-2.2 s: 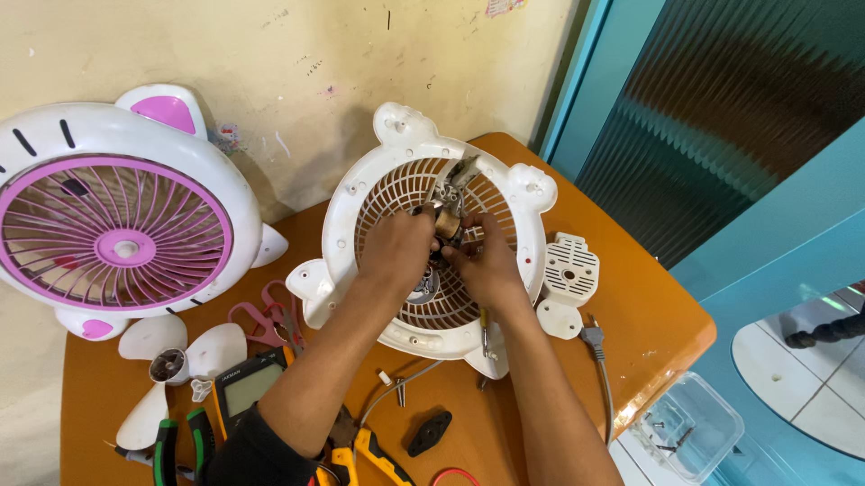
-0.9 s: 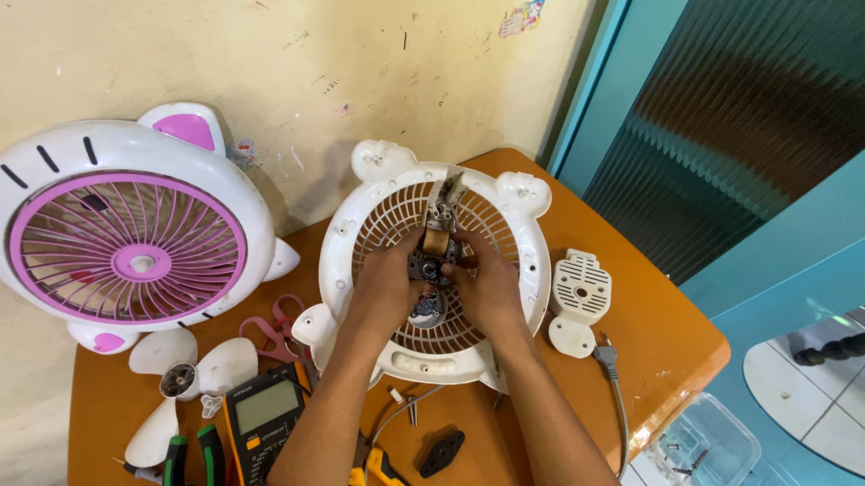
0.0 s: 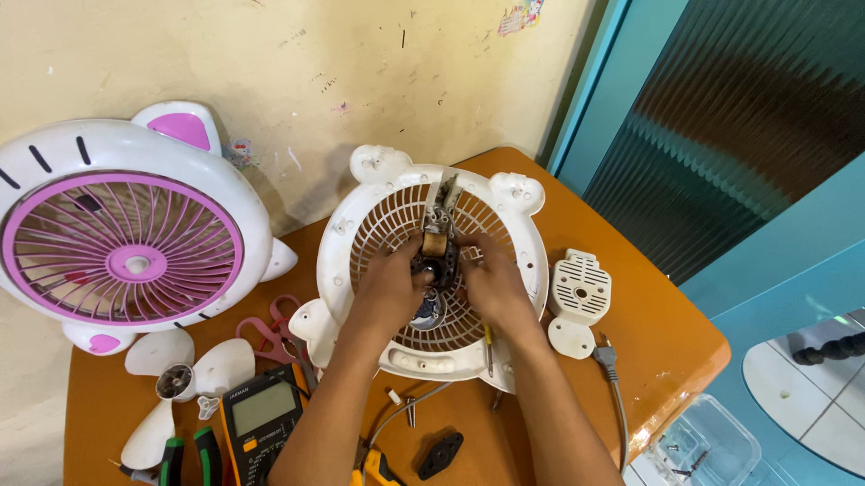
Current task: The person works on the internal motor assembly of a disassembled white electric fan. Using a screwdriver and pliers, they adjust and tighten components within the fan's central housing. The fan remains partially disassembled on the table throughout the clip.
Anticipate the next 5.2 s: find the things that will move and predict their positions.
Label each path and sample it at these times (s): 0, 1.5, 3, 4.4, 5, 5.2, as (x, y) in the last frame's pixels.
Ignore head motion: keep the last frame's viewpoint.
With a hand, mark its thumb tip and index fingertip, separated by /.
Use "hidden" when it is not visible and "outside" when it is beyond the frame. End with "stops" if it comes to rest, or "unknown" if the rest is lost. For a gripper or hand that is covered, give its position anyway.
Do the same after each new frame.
fan motor stator with coil: (432, 259) (450, 270) (454, 273) stops
clear and yellow tester screwdriver: (487, 337) hidden (531, 280) (545, 247) hidden hidden
left hand: (426, 280)/(422, 232) (414, 293)/(453, 242) (418, 293)/(464, 252) (419, 292)/(461, 258) (418, 294)/(462, 257) (417, 303)/(457, 263)
right hand: (468, 263)/(462, 245) (459, 253)/(467, 233) (473, 249)/(481, 230) (465, 232)/(463, 221) (493, 262)/(485, 256) (487, 261)/(479, 251)

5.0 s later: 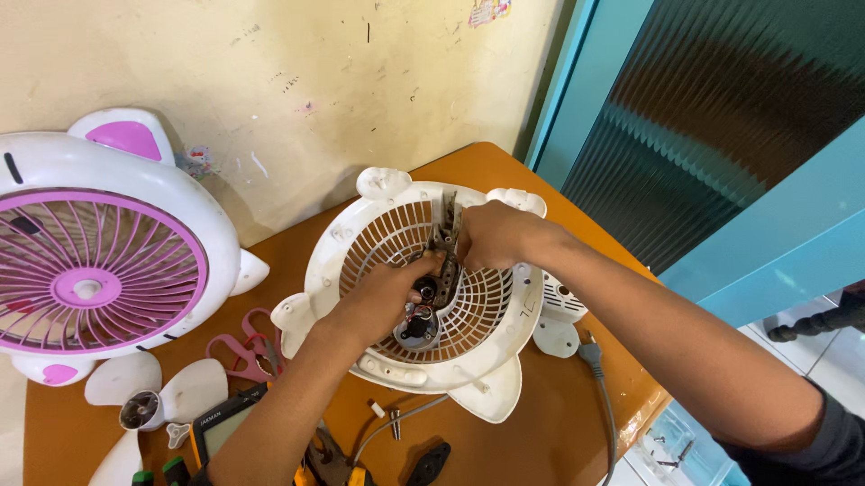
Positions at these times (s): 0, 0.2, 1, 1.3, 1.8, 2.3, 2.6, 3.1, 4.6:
white fan rear grille housing: (424, 286) (427, 289) (426, 285) (430, 287) (430, 289) (431, 290) (433, 294) (431, 293) (387, 294)
fan motor stator with coil: (435, 281) (438, 283) (440, 282) (443, 284) (445, 286) (447, 292) (452, 288) (441, 287) (400, 282)
clear and yellow tester screwdriver: hidden hidden (516, 278) (503, 271) (500, 248) (496, 227) (508, 214) (590, 211) hidden
left hand: (398, 305)/(442, 264) (398, 314)/(438, 270) (417, 289)/(438, 270) (414, 294)/(443, 269) (417, 292)/(444, 269) (433, 291)/(451, 275) (422, 302)/(453, 276) (422, 306)/(438, 274) (373, 310)/(384, 241)
right hand: (475, 268)/(466, 261) (468, 267)/(460, 256) (458, 247)/(468, 258) (435, 253)/(461, 238) (450, 241)/(455, 228) (429, 238)/(431, 231) (440, 224)/(437, 216) (518, 178)/(512, 178) (440, 218)/(436, 208)

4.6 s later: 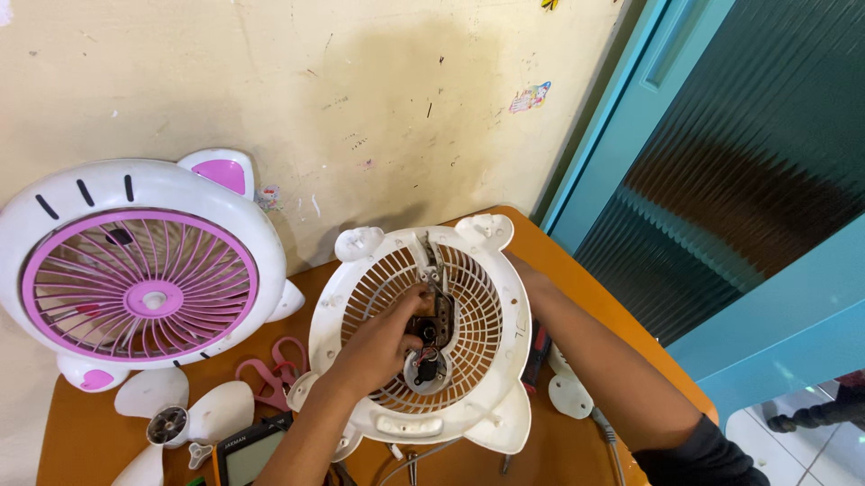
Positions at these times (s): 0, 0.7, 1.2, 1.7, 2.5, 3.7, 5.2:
white fan rear grille housing: (420, 331) (422, 330) (432, 331) (429, 331) (434, 332) (432, 330) (426, 362)
fan motor stator with coil: (434, 321) (430, 321) (435, 326) (434, 328) (433, 325) (433, 326) (426, 355)
clear and yellow tester screwdriver: hidden hidden (582, 271) hidden hidden hidden (294, 386)
left hand: (405, 345)/(424, 283) (406, 346)/(428, 308) (424, 347)/(438, 310) (411, 340)/(434, 310) (410, 335)/(417, 287) (408, 324)/(420, 305) (305, 407)/(330, 403)
right hand: (464, 268)/(459, 259) (468, 285)/(467, 276) (540, 198)/(532, 202) (441, 316)/(436, 292) (443, 329)/(444, 298) (443, 333)/(448, 299) (397, 474)/(396, 453)

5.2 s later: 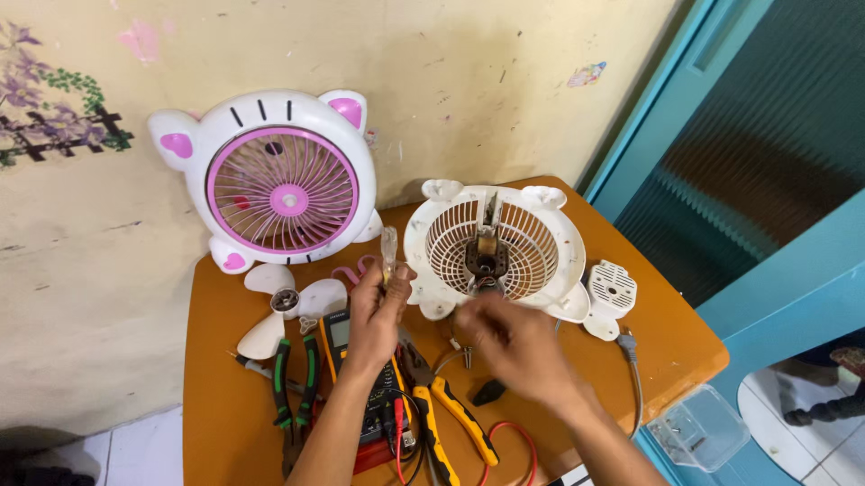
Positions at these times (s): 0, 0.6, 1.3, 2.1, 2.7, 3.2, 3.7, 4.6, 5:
fan motor stator with coil: (487, 254) (487, 254) (487, 254) (486, 252) (488, 251) (490, 250) (488, 249) (490, 234) (490, 234)
clear and yellow tester screwdriver: (389, 259) (437, 352) (466, 288) (469, 221) (476, 234) (476, 235) (483, 236) (439, 211) (439, 200)
black motor bearing bracket: (489, 392) (490, 396) (504, 282) (479, 249) (484, 255) (487, 259) (481, 257) (451, 221) (446, 212)
left hand: (399, 272)/(413, 278) (438, 363)/(435, 357) (479, 305)/(473, 308) (466, 245)/(467, 236) (472, 252)/(465, 241) (471, 251)/(462, 245) (480, 254)/(487, 230) (453, 228)/(459, 222) (451, 192)/(459, 206)
right hand: (469, 315)/(467, 305) (488, 384)/(480, 365) (515, 313)/(510, 276) (499, 247)/(488, 235) (504, 241)/(488, 231) (507, 243)/(490, 217) (521, 250)/(520, 238) (476, 340)/(461, 331) (524, 235)/(519, 234)

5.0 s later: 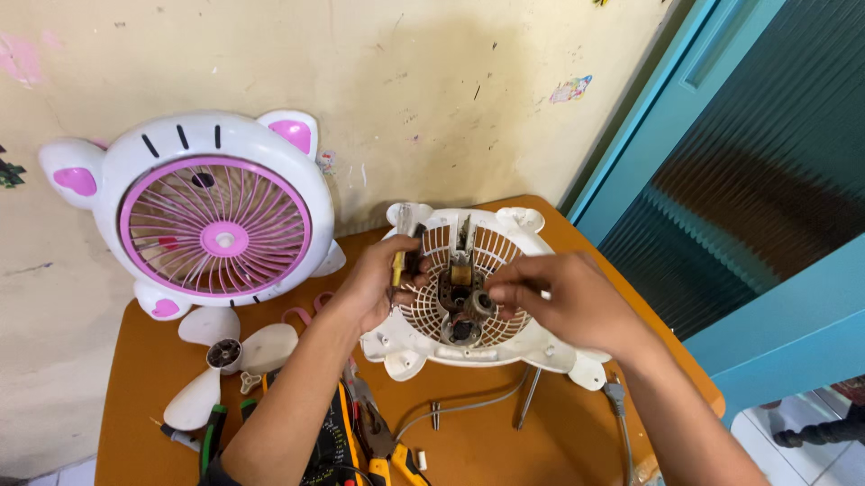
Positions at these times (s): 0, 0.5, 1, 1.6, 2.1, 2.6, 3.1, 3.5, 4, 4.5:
clear and yellow tester screwdriver: (401, 247) (434, 243) (443, 261) (448, 268) stops
metal motor rotor with shaft: (482, 302) (465, 279) (461, 289) (464, 295) (459, 297) hidden hidden hidden hidden hidden
left hand: (416, 238)/(425, 253) (454, 261)/(451, 264) (439, 288)/(433, 275) (441, 295)/(437, 284) (439, 297)/(438, 286) (442, 298)/(441, 285) (440, 297)/(446, 275) (437, 302)/(436, 290) (437, 302)/(438, 286) (438, 301)/(439, 282)
right hand: (497, 297)/(491, 293) (468, 257)/(471, 267) (458, 279)/(462, 282) (462, 287)/(463, 286) (454, 298)/(448, 289) (460, 303)/(457, 297) (459, 300)/(454, 291) (466, 301)/(456, 293) (464, 299)/(455, 294) (460, 295)/(449, 287)

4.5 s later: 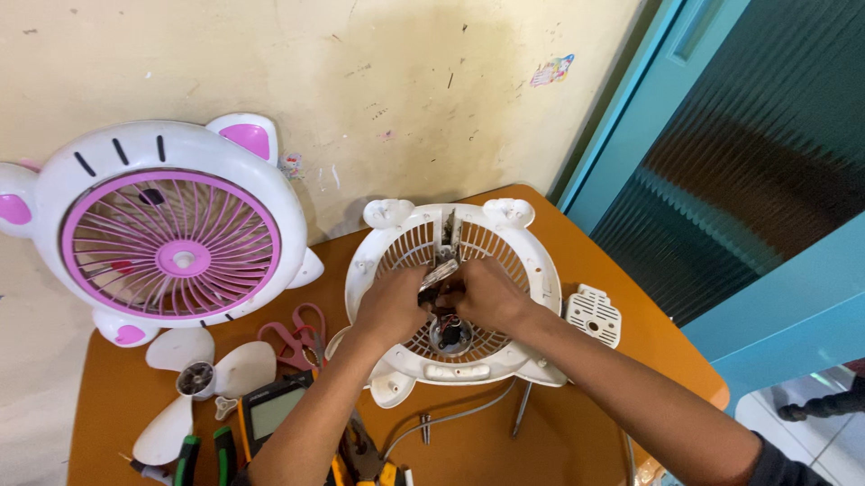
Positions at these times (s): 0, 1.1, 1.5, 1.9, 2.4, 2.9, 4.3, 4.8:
fan motor stator with coil: (447, 300) (452, 267) stops
clear and yellow tester screwdriver: (437, 275) (423, 264) (437, 273) (460, 287) (539, 250) (476, 287) (481, 265) (475, 274)
metal motor rotor with shaft: hidden (450, 264) (442, 285) (457, 302) (412, 264) (407, 284) hidden hidden
left hand: (426, 306)/(427, 286) (454, 285)/(451, 269) (464, 300)/(449, 276) (473, 319)/(463, 292) (440, 269)/(429, 266) (437, 285)/(422, 279) (420, 330)/(421, 305) (422, 334)/(425, 299)
right hand: (450, 298)/(438, 290) (466, 273)/(455, 260) (460, 286)/(447, 252) (470, 296)/(467, 280) (569, 246)/(558, 241) (464, 296)/(468, 282) (467, 267)/(462, 275) (459, 283)/(454, 283)

